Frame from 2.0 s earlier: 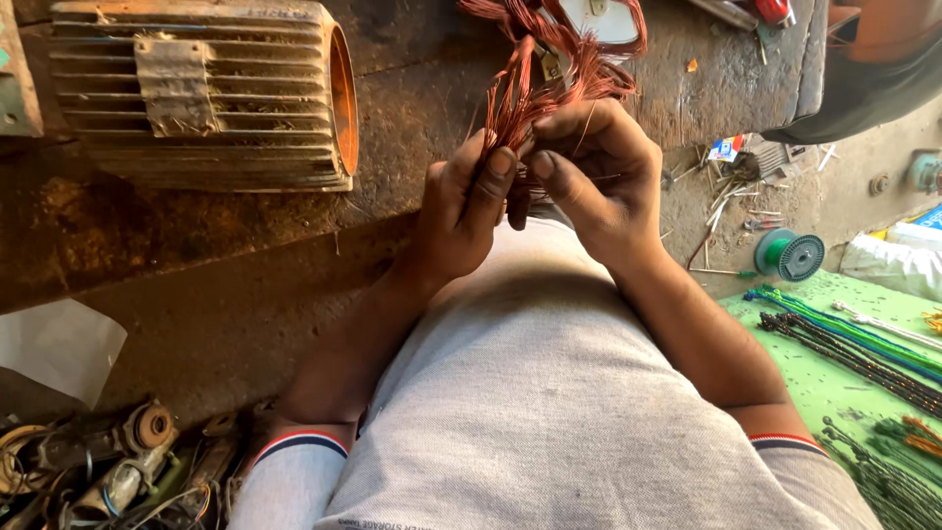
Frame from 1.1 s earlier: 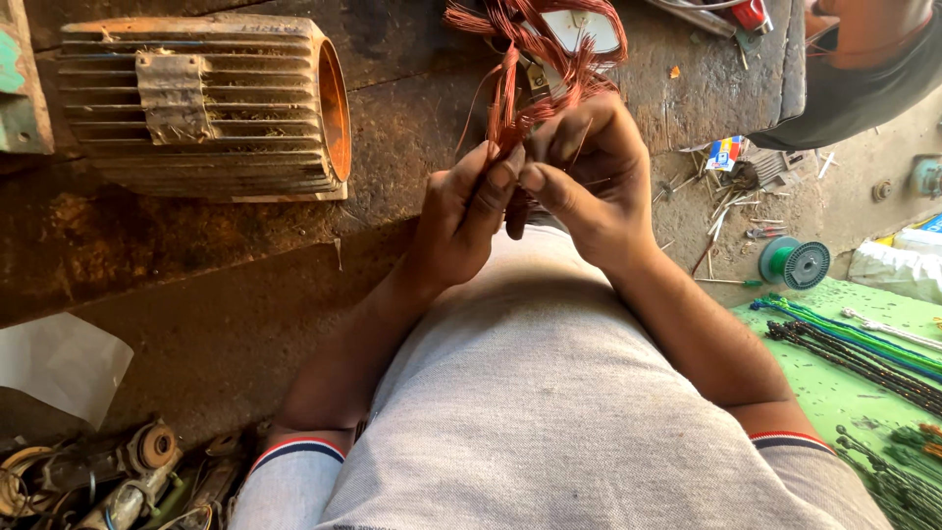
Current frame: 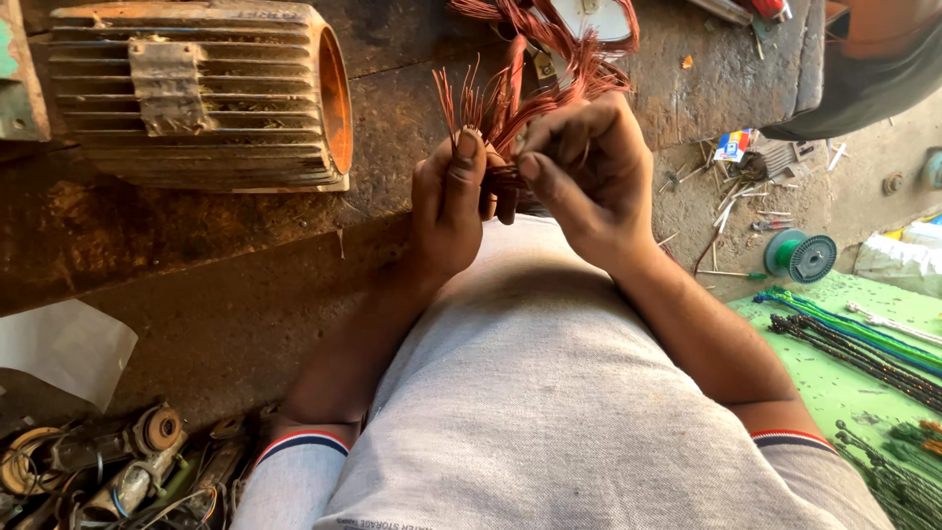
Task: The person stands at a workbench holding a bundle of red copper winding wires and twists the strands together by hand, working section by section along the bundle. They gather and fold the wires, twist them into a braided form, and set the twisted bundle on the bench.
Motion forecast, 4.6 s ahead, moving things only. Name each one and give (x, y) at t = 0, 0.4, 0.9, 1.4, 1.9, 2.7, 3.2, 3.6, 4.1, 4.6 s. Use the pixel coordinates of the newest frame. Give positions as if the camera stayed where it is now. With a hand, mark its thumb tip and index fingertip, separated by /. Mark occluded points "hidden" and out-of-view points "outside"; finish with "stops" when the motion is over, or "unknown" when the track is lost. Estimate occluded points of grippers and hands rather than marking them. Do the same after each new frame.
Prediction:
frayed red copper wire bundle: (508, 135) (505, 132) (504, 132) (506, 131) (508, 133) (508, 133) (507, 132) (507, 126) (508, 122) (508, 117)
left hand: (464, 140)/(501, 176) (476, 141)/(504, 166) (481, 144)/(498, 158) (487, 146)/(498, 162) (489, 147)/(500, 166) (493, 153)/(499, 171) (483, 148)/(498, 167) (487, 146)/(507, 155) (495, 153)/(507, 164) (499, 156)/(506, 167)
right hand: (530, 163)/(574, 156) (533, 169)/(548, 97) (528, 165)/(550, 153) (527, 161)/(554, 151) (531, 165)/(568, 145) (532, 159)/(564, 148) (530, 160)/(556, 152) (532, 164)/(550, 132) (534, 163)/(559, 137) (536, 163)/(560, 134)

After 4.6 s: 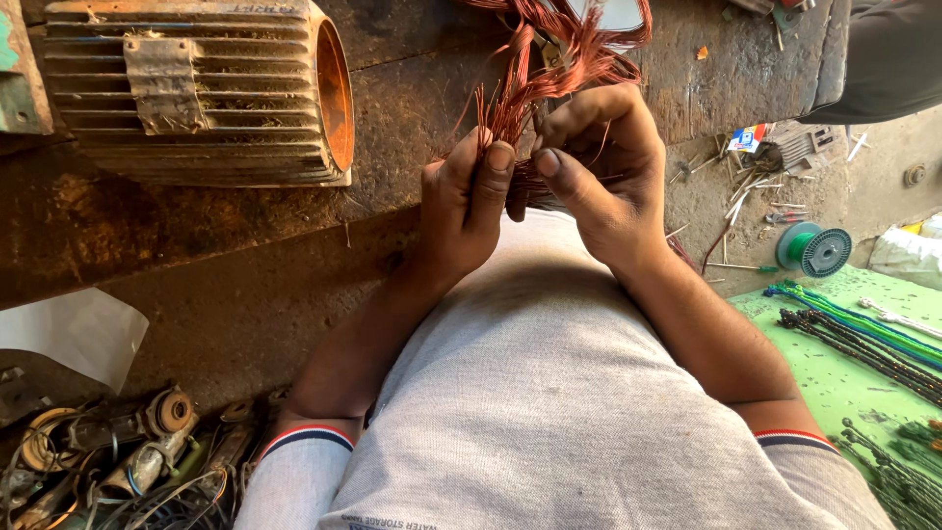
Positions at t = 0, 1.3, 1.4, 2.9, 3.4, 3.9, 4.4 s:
left hand: (506, 150)/(514, 161) (502, 151)/(520, 157) (502, 148)/(516, 157) (513, 156)/(532, 158) (520, 156)/(538, 155) (522, 161)/(543, 157) (516, 161)/(532, 179)
right hand: (544, 158)/(571, 128) (543, 158)/(562, 119) (543, 156)/(573, 127) (551, 152)/(588, 104) (553, 149)/(576, 124) (556, 150)/(581, 131) (543, 159)/(571, 150)

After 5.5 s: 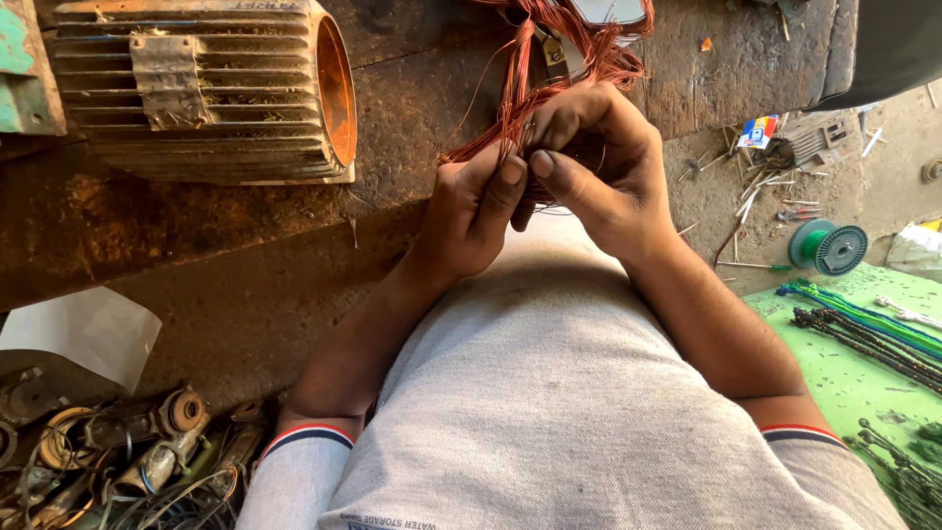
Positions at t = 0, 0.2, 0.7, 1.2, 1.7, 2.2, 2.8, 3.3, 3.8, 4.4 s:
frayed red copper wire bundle: (515, 118) (514, 118) (514, 122) (516, 124) (520, 128) (522, 135) (523, 144) (539, 150) (538, 176) (554, 179)
left hand: (518, 161)/(531, 184) (515, 167)/(536, 178) (521, 167)/(543, 178) (521, 171)/(544, 182) (522, 183)/(540, 194) (520, 185)/(546, 190) (520, 193)/(549, 188) (530, 173)/(544, 149) (437, 89)/(442, 113) (491, 172)/(497, 115)
right hand: (538, 160)/(560, 148) (541, 161)/(564, 125) (542, 165)/(561, 137) (543, 161)/(570, 107) (552, 157)/(568, 129) (541, 164)/(563, 152) (541, 166)/(576, 148) (563, 158)/(572, 93) (649, 84)/(615, 45) (576, 39)/(539, 48)

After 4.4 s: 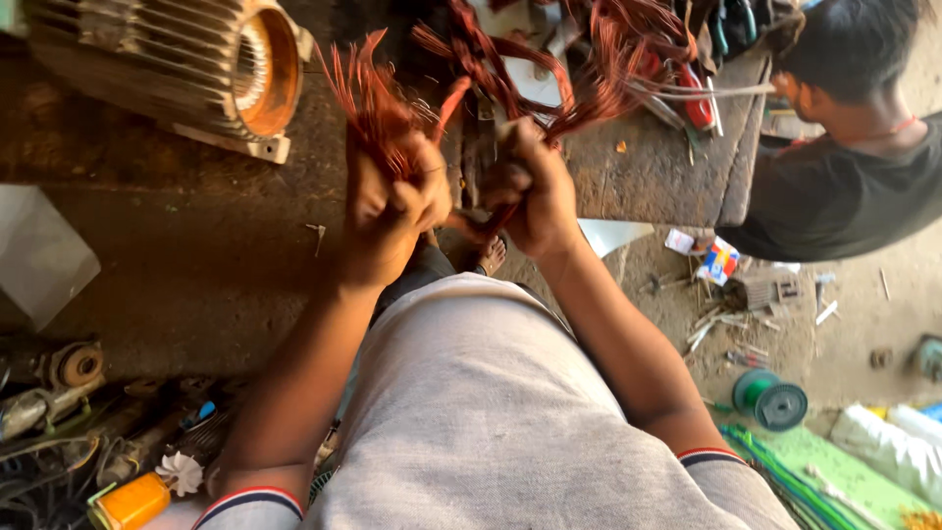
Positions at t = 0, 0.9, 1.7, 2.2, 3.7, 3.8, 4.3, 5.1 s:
frayed red copper wire bundle: (478, 228) (585, 192) (508, 166) (473, 107) (394, 78) (391, 79) (440, 34) (425, 65)
looped red copper wire bundle: (483, 59) (483, 59) (483, 59) (514, 79) (490, 58) (490, 58) (502, 48) (507, 70)
long dark copper wire coil: hidden (640, 21) (640, 21) (640, 21) hidden (590, 0) (681, 32) (612, 131)
bunch of yellow sleeved lead wires: hidden hidden hidden hidden hidden (549, 12) (640, 26) (571, 104)
left hand: (399, 191)/(428, 152) (557, 243)/(574, 178) (506, 169)/(487, 163) (513, 165)/(462, 114) (440, 121)/(373, 93) (447, 125)/(370, 90) (481, 73)/outside (573, 149)/(571, 144)
right hand: (533, 123)/(505, 123) (591, 195)/(617, 144) (509, 202)/(555, 136) (554, 142)/(609, 97) unknown

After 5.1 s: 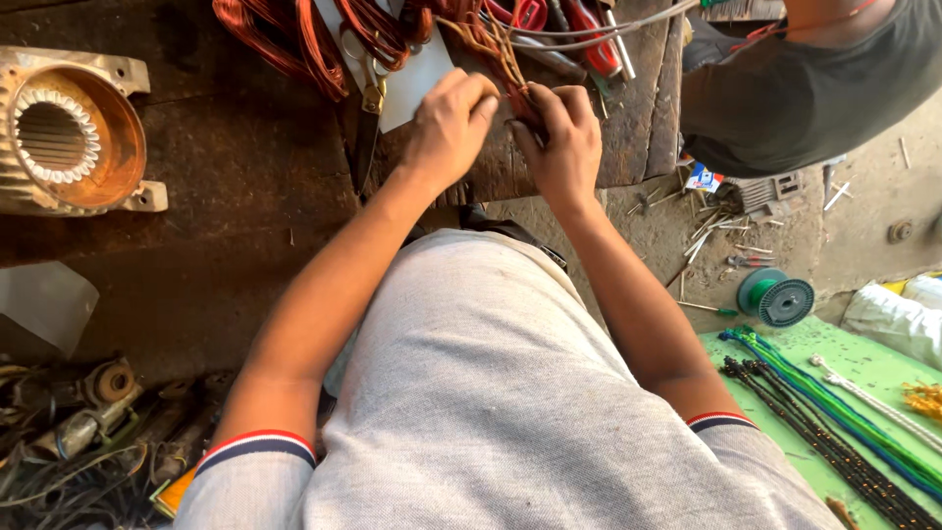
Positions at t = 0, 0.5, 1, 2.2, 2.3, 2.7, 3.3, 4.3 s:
long dark copper wire coil: (512, 85) (516, 96) (518, 96) (530, 104) (535, 122) stops
bunch of yellow sleeved lead wires: (486, 41) (455, 23) (482, 55) (502, 51) (489, 39) (489, 39) (526, 89) (530, 96)
left hand: (496, 96)/(493, 91) (513, 63)/(511, 54) (490, 120)/(486, 110) (515, 71)/(504, 64) (510, 105)/(504, 99) (513, 85)/(542, 71) (532, 75)/(531, 57) (528, 85)/(525, 83)
right hand: (516, 125)/(531, 86) (502, 129)/(519, 83) (514, 117)/(525, 87) (534, 96)/(537, 81) (539, 62)/(540, 50) (553, 72)/(545, 32) (550, 93)/(558, 84) (547, 95)/(550, 85)

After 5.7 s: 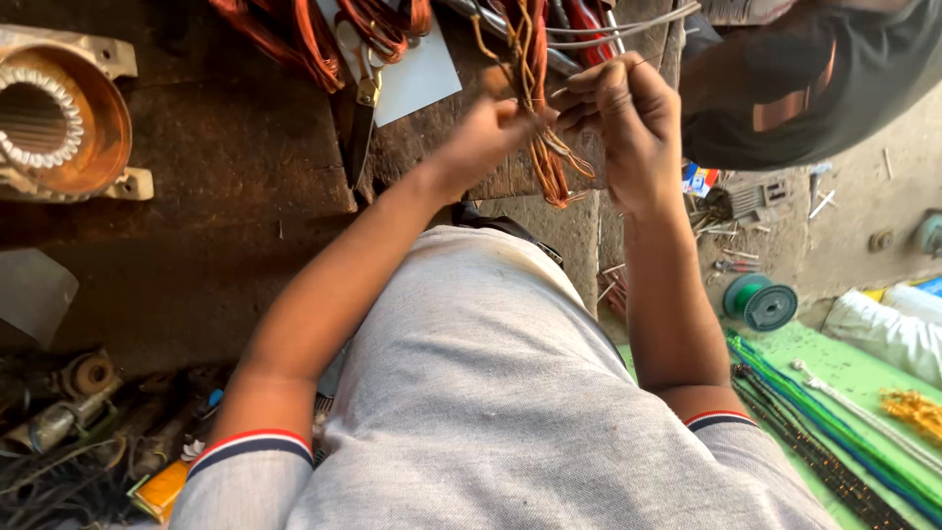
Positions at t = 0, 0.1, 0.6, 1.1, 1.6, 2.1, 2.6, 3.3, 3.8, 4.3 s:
long dark copper wire coil: (540, 118) (538, 111) (592, 134) (526, 15) (533, 65) (583, 32) (568, 53) stops
bunch of yellow sleeved lead wires: (525, 81) (524, 67) (516, 114) (483, 41) (502, 52) (371, 53) (409, 36) (512, 55) (532, 120) (626, 114)
left hand: (545, 108)/(537, 111) (560, 123)/(535, 101) (537, 121)/(563, 90) (485, 72)/(471, 28) (512, 54)/(536, 11) (342, 15)/outside (348, 96)/outside (442, 69)/(441, 122) (497, 125)/(491, 101) (494, 163)/(491, 158)
right hand: (612, 72)/(580, 88) (626, 57)/(593, 74) outside/(635, 4) (625, 208)/(614, 214) (577, 84)/(559, 38) (556, 29)/outside (413, 130)/(400, 70) (483, 137)/(480, 113) (513, 206)/(516, 180) (585, 184)/(581, 162)

